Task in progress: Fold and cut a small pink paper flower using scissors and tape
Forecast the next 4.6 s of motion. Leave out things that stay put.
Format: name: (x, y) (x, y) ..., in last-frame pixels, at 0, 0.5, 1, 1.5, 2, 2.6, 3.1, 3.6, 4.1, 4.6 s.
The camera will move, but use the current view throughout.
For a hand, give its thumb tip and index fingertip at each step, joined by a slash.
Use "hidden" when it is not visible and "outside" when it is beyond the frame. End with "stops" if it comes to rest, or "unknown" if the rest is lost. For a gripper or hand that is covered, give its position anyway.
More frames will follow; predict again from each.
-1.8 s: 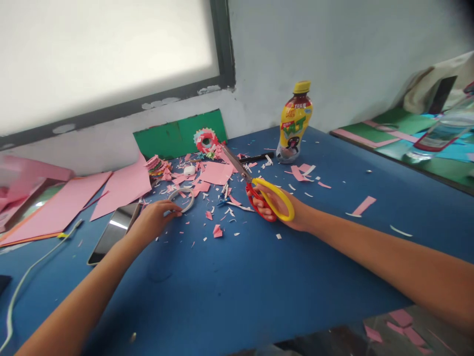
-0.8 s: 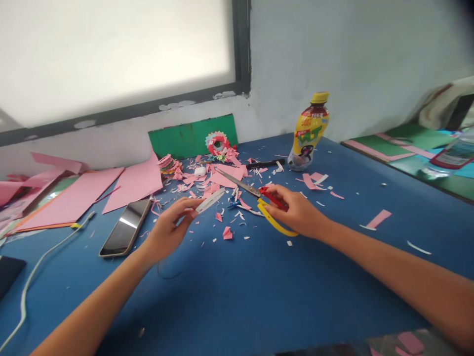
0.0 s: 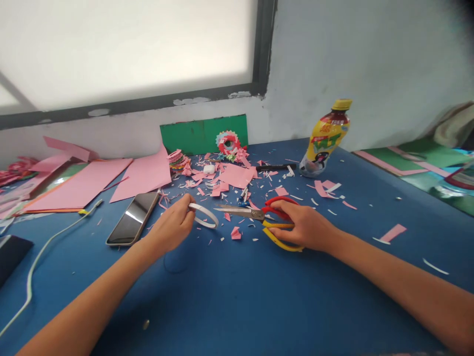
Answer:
thin white tape roll: (203, 216) (206, 221) (199, 201) (202, 211) (199, 215) (206, 221) (206, 216) (203, 210) (209, 223) (210, 222)
left hand: (193, 210)/(197, 212) (212, 218)/(195, 233) (199, 202)/(204, 205) (199, 201)/(201, 197) (196, 204)/(211, 193) (212, 218)/(217, 199) (213, 217)/(214, 196) (214, 220)/(206, 220) (218, 229)/(214, 211) (218, 229)/(221, 217)

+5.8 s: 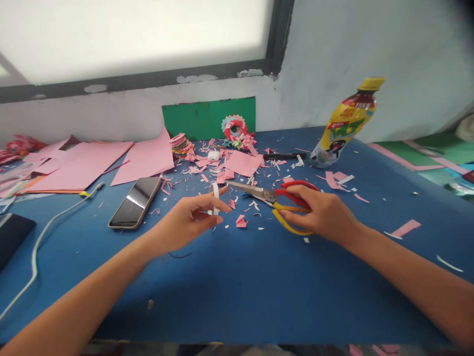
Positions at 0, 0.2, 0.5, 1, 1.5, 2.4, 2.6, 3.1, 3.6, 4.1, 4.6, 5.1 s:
scissors with red and yellow handles: (272, 198) (277, 192) (272, 196) (270, 203) (267, 210) (266, 212) (267, 212) (269, 205) (263, 212) (280, 191) stops
thin white tape roll: (216, 200) (193, 198) (200, 208) (204, 216) stops
left hand: (223, 217)/(232, 212) (209, 205)/(215, 190) (202, 194)/(213, 190) (211, 190)/(208, 191) (212, 191)/(212, 190) (222, 200)/(223, 202) (222, 200)/(222, 204) (203, 189)/(197, 166) (214, 203)/(220, 186) (229, 215)/(231, 195) (246, 240)/(254, 212) (240, 228)/(238, 197)
right hand: (282, 208)/(283, 192) (283, 203)/(286, 187) (281, 209)/(282, 193) (275, 218)/(275, 205) (275, 226)/(271, 204) (276, 223)/(273, 208) (276, 223)/(274, 207) (277, 217)/(279, 197) (272, 222)/(271, 204) (284, 198)/(287, 188) (270, 222)/(267, 224) (267, 226)/(270, 231)

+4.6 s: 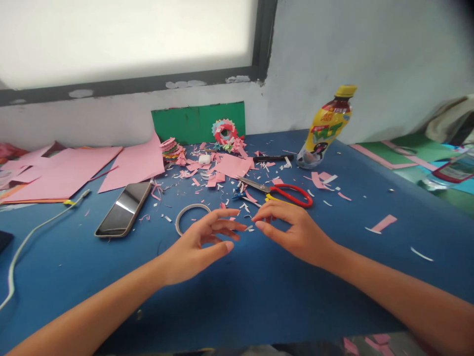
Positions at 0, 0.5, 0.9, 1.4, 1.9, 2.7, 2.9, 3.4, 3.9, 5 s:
small folded pink paper flower: (231, 225) (231, 225) (232, 226) (234, 216) (235, 228) (238, 233) (239, 235) (238, 234) (234, 228) (236, 232)
left hand: (234, 242)/(241, 214) (229, 230)/(227, 200) (233, 225)/(232, 195) (235, 219)/(222, 187) (239, 231)/(230, 201) (240, 239)/(236, 215) (240, 243)/(240, 219) (243, 234)/(238, 213) (238, 227)/(233, 206) (240, 233)/(236, 214)
right hand: (258, 224)/(255, 225) (256, 227)/(258, 232) (249, 224)/(249, 223) (236, 217)/(243, 206) (241, 231)/(251, 215) (242, 237)/(247, 218) (245, 240)/(244, 215) (242, 236)/(242, 213) (251, 229)/(255, 231) (251, 240)/(249, 243)

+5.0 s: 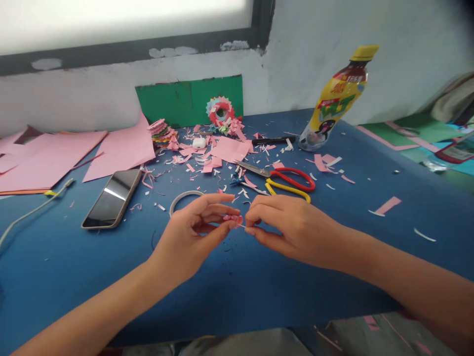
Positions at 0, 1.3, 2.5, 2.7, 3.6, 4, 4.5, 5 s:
left hand: (239, 221)/(235, 201) (239, 222)/(235, 202) (240, 225)/(238, 205) (241, 226)/(238, 205) (236, 227)/(240, 206) (235, 232)/(243, 209) (232, 225)/(240, 208) (236, 224)/(238, 207)
right hand: (251, 228)/(249, 232) (250, 227)/(248, 231) (248, 226)/(246, 229) (249, 226)/(246, 226) (245, 233)/(242, 231) (245, 232)/(244, 232) (246, 226)/(243, 228) (237, 230)/(241, 240)

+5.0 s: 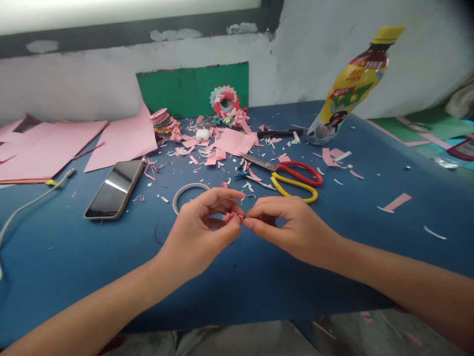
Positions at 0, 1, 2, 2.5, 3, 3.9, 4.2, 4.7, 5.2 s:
small folded pink paper flower: (233, 218) (235, 215) (242, 209) (244, 212) (236, 199) (239, 206) (242, 210) (250, 210) (249, 212)
left hand: (242, 217)/(245, 199) (246, 219)/(251, 206) (249, 212)/(245, 199) (250, 218)/(251, 201) (238, 202)/(240, 195) (240, 210)/(244, 204) (239, 213)/(250, 211) (237, 216)/(257, 223) (233, 218)/(252, 225)
right hand: (244, 223)/(247, 233) (250, 202)/(249, 205) (247, 214)/(258, 197) (251, 212)/(256, 199) (253, 207)/(243, 209) (253, 207)/(245, 214) (249, 212)/(249, 215) (246, 217)/(252, 219) (242, 217)/(253, 223)

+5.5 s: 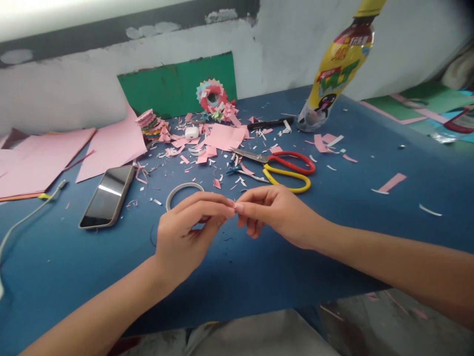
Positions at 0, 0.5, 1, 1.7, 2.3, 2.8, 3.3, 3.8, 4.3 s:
scissors with red and yellow handles: (269, 162) (269, 162) (269, 163) (263, 155) (292, 157) (286, 170) (282, 174) stops
small folded pink paper flower: (233, 206) (222, 199) (220, 198) (222, 197) (220, 197) (212, 192) (209, 190) stops
left hand: (224, 214)/(236, 218) (227, 202)/(220, 191) (228, 202)/(220, 190) (223, 202)/(220, 200) (219, 195)/(221, 197) (210, 191)/(210, 193) (209, 190)/(200, 173) (207, 188)/(200, 190) (202, 192)/(202, 191)
right hand: (230, 213)/(234, 216) (243, 194)/(240, 199) (275, 173)/(278, 165) (268, 170)/(269, 150) (279, 174)/(292, 160) (280, 179)/(292, 163) (278, 179)/(296, 166) (278, 180)/(301, 158) (279, 184)/(304, 161)

